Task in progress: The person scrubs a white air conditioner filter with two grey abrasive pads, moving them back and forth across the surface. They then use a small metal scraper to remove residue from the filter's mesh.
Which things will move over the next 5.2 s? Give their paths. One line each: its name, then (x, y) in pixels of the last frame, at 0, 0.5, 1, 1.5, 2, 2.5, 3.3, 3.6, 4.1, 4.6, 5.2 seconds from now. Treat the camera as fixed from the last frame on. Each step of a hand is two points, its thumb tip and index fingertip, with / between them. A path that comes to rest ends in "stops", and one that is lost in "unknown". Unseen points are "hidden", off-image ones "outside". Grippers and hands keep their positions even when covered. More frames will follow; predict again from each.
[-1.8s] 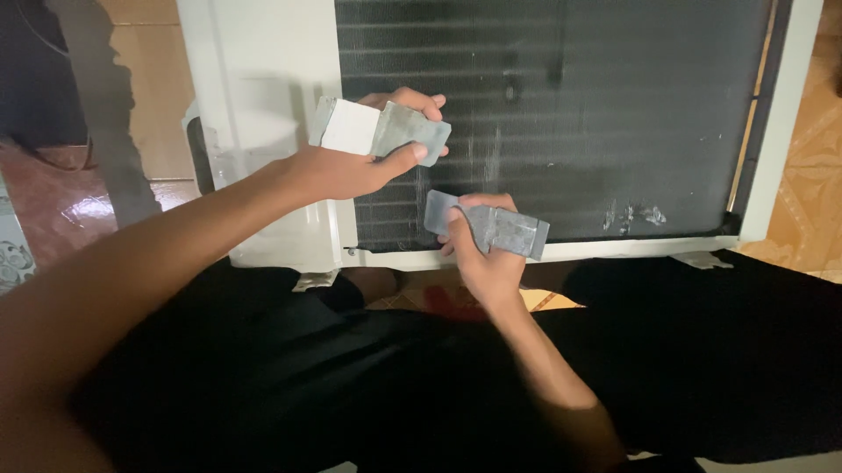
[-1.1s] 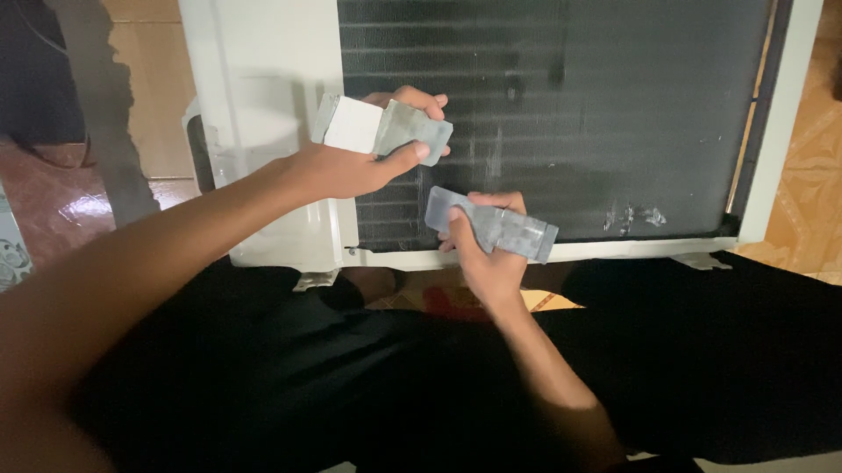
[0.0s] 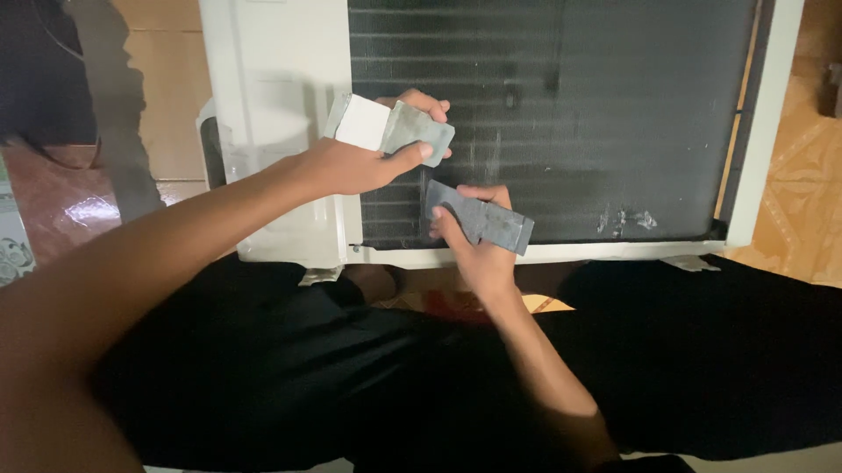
metal scraper with white label: (391, 129) (370, 103) (358, 94) (362, 91) (363, 90) (364, 87) (362, 88) (362, 85) (333, 62) stops
plain grey metal scraper: (479, 218) (475, 213) (472, 200) (490, 199) (482, 196) (482, 193) (479, 201) (469, 186) (458, 182) (465, 170) (481, 120)
left hand: (417, 152)/(435, 126) (415, 123)/(422, 86) (401, 114)/(407, 80) (405, 112)/(410, 80) (406, 112)/(412, 79) (406, 110)/(414, 76) (407, 109)/(415, 77) (407, 107)/(413, 74) (375, 64)/(384, 35) (377, 69)/(384, 37) (380, 69)/(386, 42)
right hand: (439, 216)/(463, 197) (444, 207)/(458, 187) (443, 199)/(445, 184) (455, 195)/(464, 179) (449, 190)/(455, 176) (450, 189)/(457, 174) (446, 189)/(451, 178) (436, 183)/(439, 172) (425, 176)/(440, 166) (431, 207)/(429, 157) (423, 143)/(445, 98)

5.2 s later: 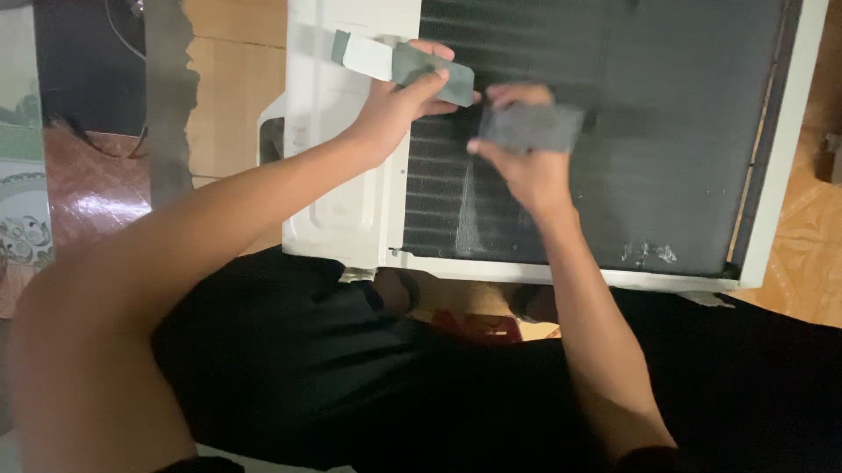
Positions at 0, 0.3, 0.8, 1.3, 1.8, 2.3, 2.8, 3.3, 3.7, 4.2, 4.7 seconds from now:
plain grey metal scraper: (530, 127) (573, 190) (535, 255) (543, 268) (537, 271) (542, 266) (537, 270) (535, 271) (552, 267) (542, 269) (553, 263)
left hand: (442, 77)/(448, 55) (439, 82)/(448, 59) (446, 92)/(451, 72) (440, 92)/(448, 70) stops
right hand: (472, 147)/(501, 104) (496, 196)/(540, 156) (488, 260)/(503, 226) (509, 257)/(521, 241) (503, 258)/(510, 245) (508, 264)/(517, 244) (504, 258)/(514, 247) (502, 257)/(510, 247) (519, 255)/(528, 243) (507, 257)/(514, 246) (519, 253)/(532, 241)

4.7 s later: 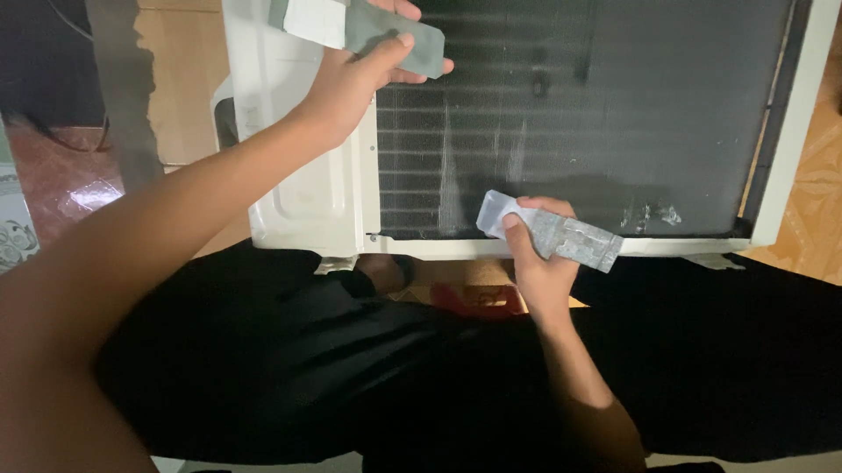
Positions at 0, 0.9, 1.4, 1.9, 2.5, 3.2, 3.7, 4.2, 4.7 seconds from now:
plain grey metal scraper: (549, 233) (524, 237) (525, 236) (523, 238) (513, 244) (520, 233) stops
left hand: (407, 45)/(416, 15) (409, 45)/(425, 12) (407, 44)/(420, 11) (410, 44)/(423, 25) (411, 44)/(427, 37) (413, 41)/(425, 22) (412, 41)/(425, 23) (412, 46)/(432, 31) (411, 44)/(431, 29)
right hand: (512, 222)/(526, 208) (486, 227)/(496, 213) (488, 226)/(499, 211) (488, 228)/(496, 211) (479, 224)/(489, 218) (483, 219)/(498, 208) (489, 219)/(502, 206) (489, 221)/(499, 207) (488, 227)/(499, 212)

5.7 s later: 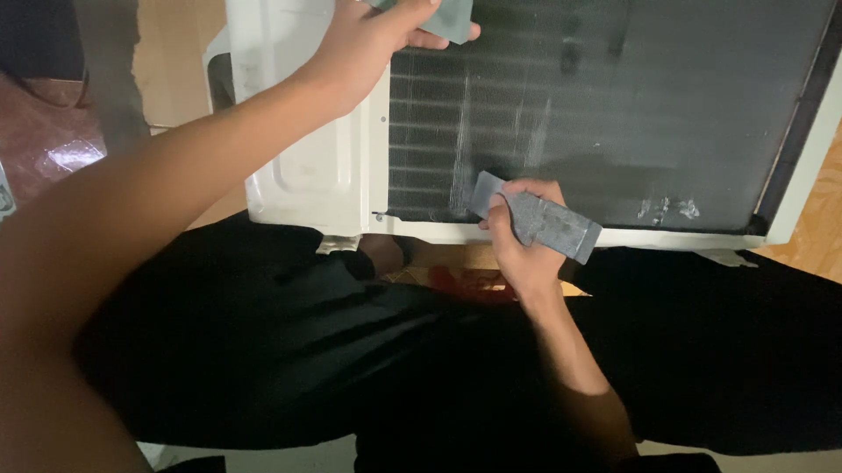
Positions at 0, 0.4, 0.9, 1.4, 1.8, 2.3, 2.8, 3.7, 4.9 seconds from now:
metal scraper with white label: (383, 1) (381, 1) (382, 6) (382, 1) outside (400, 169) (391, 142) (392, 99) outside
plain grey metal scraper: (535, 218) (531, 219) (521, 216) (524, 179) (556, 118) outside (839, 19) outside outside
left hand: (435, 4)/outside (433, 1)/outside (433, 0)/outside (435, 1)/outside outside (420, 133)/(481, 160) (377, 101)/(472, 118) (379, 71)/(470, 63) outside
right hand: (495, 203)/(510, 192) (491, 202)/(505, 193) (484, 194)/(500, 188) (484, 170)/(494, 157) (505, 90)/(514, 86) outside (784, 0)/outside outside outside

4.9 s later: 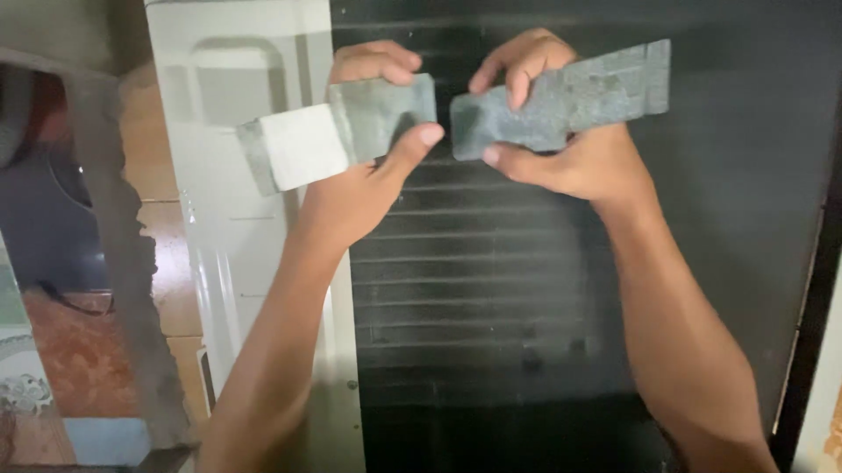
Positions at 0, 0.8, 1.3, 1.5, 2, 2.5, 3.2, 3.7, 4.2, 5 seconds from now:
metal scraper with white label: (338, 131) (372, 122) (374, 120) (373, 120) (365, 116) (365, 113) (359, 118) (364, 118) (356, 116) (353, 95)
plain grey metal scraper: (562, 102) (565, 130) (563, 138) (561, 140) (561, 135) (556, 142) (568, 125) (559, 143) (591, 121) (552, 88)
left hand: (437, 131)/(403, 75) (440, 127)/(436, 101) (442, 126)/(434, 102) (440, 126)/(435, 103) (433, 122)/(426, 93) (434, 119)/(430, 91) (433, 117)/(423, 85) (436, 117)/(428, 89) (434, 114)/(420, 85) (426, 95)/(414, 80)
right hand: (489, 159)/(518, 105) (484, 168)/(523, 134) (478, 169)/(521, 138) (476, 167)/(516, 141) (482, 164)/(517, 132) (465, 165)/(513, 135) (483, 159)/(521, 127) (473, 169)/(519, 137) (489, 148)/(548, 109) (504, 145)/(478, 110)

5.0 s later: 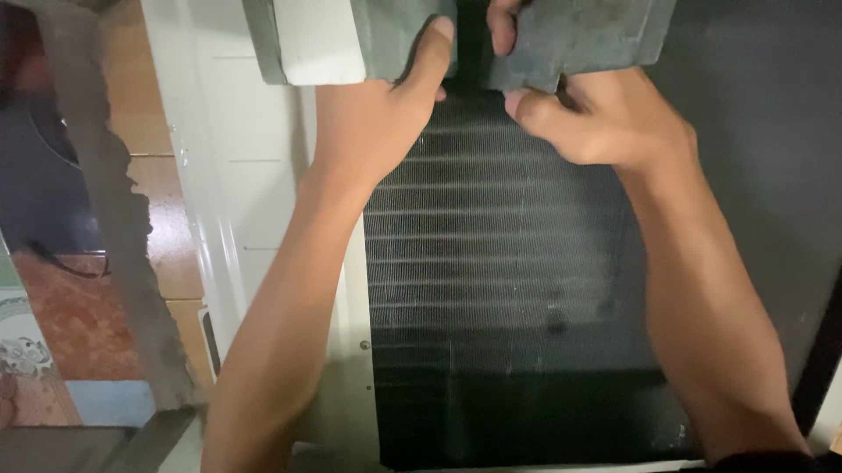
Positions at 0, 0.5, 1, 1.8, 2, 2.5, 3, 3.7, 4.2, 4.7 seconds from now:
metal scraper with white label: (358, 32) (369, 48) (373, 56) (388, 61) (392, 61) (403, 62) stops
plain grey metal scraper: (576, 29) (532, 64) (508, 63) (596, 63) (593, 69) (613, 59) (608, 82) (612, 86) (609, 82) (617, 73)
left hand: (439, 31)/(425, 17) (445, 38)/(443, 48) (449, 36)/(426, 36) (436, 37)/(438, 54) (440, 39)/(441, 61) (433, 44)/(444, 59) (442, 42)/(447, 71) (439, 45)/(439, 70) (442, 41)/(442, 60) (440, 43)/(442, 71)
right hand: (520, 96)/(494, 55) (478, 128)/(477, 48) (489, 106)/(507, 14) (521, 96)/(520, 66) (517, 103)/(516, 61) (535, 95)/(565, 57) (513, 102)/(542, 89) (510, 108)/(540, 91) (517, 104)/(546, 88) (529, 97)/(552, 82)

